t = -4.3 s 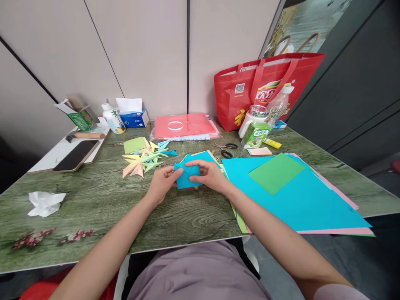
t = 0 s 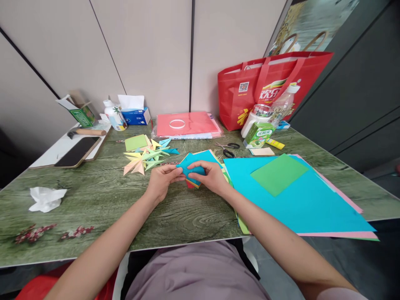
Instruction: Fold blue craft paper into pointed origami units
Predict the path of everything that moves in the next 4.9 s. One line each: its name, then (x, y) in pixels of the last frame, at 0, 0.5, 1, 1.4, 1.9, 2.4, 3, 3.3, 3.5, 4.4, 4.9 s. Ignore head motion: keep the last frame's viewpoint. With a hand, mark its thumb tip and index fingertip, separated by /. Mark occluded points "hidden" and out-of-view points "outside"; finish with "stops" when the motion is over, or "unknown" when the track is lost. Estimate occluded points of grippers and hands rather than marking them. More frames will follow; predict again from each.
right hand: (189, 175)/(188, 170) (189, 175)/(188, 169) (190, 174)/(189, 168) (190, 175)/(189, 169) (188, 178)/(186, 172) (189, 178)/(187, 170) (189, 177)/(187, 170) (188, 176)/(190, 171) (188, 176)/(191, 168) (191, 181)/(189, 161) (191, 172)/(193, 166)

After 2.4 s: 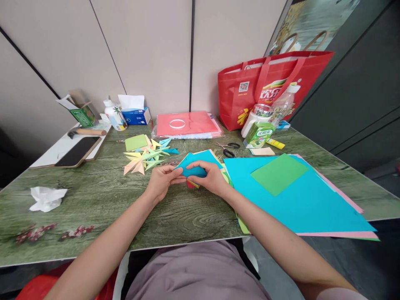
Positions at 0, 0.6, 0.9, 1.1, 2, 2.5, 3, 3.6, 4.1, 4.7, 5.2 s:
small folded blue origami paper: (189, 167) (190, 167) (190, 167) (190, 168) (187, 168) (189, 175) (186, 176) (184, 178) (185, 181) (188, 182) (189, 182)
left hand: (185, 170)/(182, 173) (185, 169)/(182, 173) (186, 171)/(183, 174) (187, 172)/(185, 175) (182, 166)/(178, 171) (184, 168)/(184, 170) (187, 171)/(186, 176) (187, 172)/(185, 176) (190, 174)/(188, 179) (191, 176)/(190, 182) (192, 177)/(190, 185)
right hand: (189, 178)/(187, 170) (189, 177)/(187, 170) (188, 176)/(190, 171) (188, 176)/(192, 168) (191, 181)/(189, 161) (191, 172)/(193, 166) (191, 170)/(195, 169) (189, 173)/(190, 172) (187, 177)/(190, 174) (190, 173)/(190, 172) (192, 169)/(190, 170)

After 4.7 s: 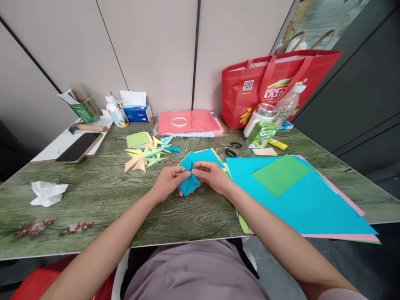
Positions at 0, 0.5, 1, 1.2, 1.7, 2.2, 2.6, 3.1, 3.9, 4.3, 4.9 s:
small folded blue origami paper: (189, 180) (191, 181) (192, 183) (192, 183) (192, 181) (190, 177) (183, 168) (186, 170) stops
left hand: (193, 174)/(191, 181) (194, 176)/(192, 183) (196, 177)/(192, 186) (195, 176)/(193, 185) (199, 182)/(194, 185) (196, 178)/(193, 178) (189, 171)/(191, 167) (190, 170)/(192, 170) (190, 172)/(192, 172) stops
right hand: (192, 171)/(192, 170) (195, 167)/(191, 169) (192, 169)/(193, 171) (192, 168)/(194, 170) (191, 169)/(192, 169) (193, 168)/(193, 167) (192, 172)/(191, 161) (194, 169)/(192, 166) stops

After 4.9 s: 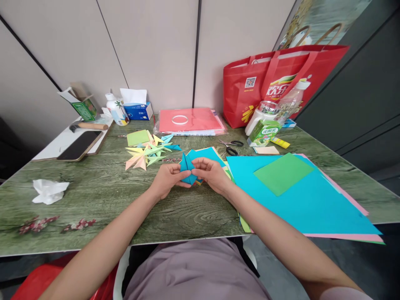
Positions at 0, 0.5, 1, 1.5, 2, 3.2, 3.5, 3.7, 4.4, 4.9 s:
small folded blue origami paper: (188, 170) (191, 178) (191, 179) (193, 182) (194, 182) (191, 179) (190, 177) (190, 177) (189, 174) (190, 170)
left hand: (193, 173)/(192, 172) (197, 181)/(187, 183) (197, 181)/(187, 183) (200, 184)/(194, 186) (201, 185)/(195, 187) (198, 178)/(192, 181) (196, 176)/(193, 179) (196, 175)/(194, 177) (194, 174)/(193, 174) (191, 171)/(186, 175)
right hand: (192, 172)/(193, 164) (193, 171)/(190, 167) (192, 172)/(190, 166) (195, 167)/(196, 161) (196, 163)/(195, 160) (190, 167)/(193, 173) (191, 168)/(195, 175) (191, 167)/(194, 174) (192, 166)/(198, 175) (191, 167)/(195, 172)

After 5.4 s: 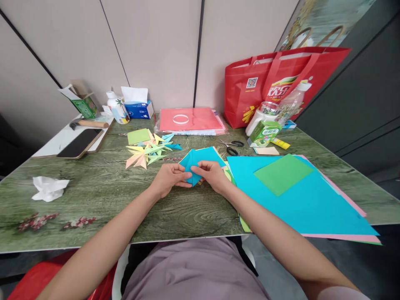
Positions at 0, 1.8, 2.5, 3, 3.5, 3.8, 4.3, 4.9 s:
small folded blue origami paper: (191, 170) (190, 170) (190, 168) (190, 167) (189, 169) (191, 175) (193, 181) (194, 184)
left hand: (194, 175)/(188, 175) (194, 174)/(189, 174) (192, 171)/(192, 172) (191, 171)/(192, 171) (192, 172)/(192, 172) (196, 178)/(190, 181) (197, 184)/(193, 186) (199, 186)/(195, 189)
right hand: (191, 168)/(197, 173) (192, 166)/(195, 171) (194, 170)/(195, 166) (193, 170)/(195, 166) (192, 171)/(194, 168) (192, 173)/(193, 169) (191, 172)/(195, 172) (187, 179)/(191, 174)

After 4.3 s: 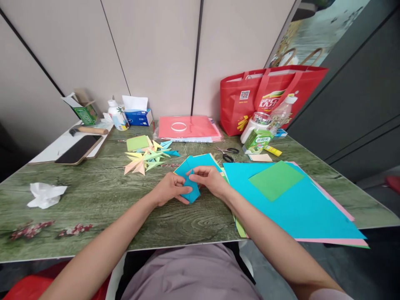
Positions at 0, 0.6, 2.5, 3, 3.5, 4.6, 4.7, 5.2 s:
small folded blue origami paper: (191, 187) (192, 190) (190, 176) (189, 175) (191, 181) (193, 176) stops
right hand: (190, 178)/(194, 178) (186, 185)/(189, 180) (192, 178)/(194, 176) (194, 180)/(193, 173) (187, 179)/(196, 180) (191, 172)/(201, 177) (192, 171)/(201, 176) (191, 173)/(198, 172)

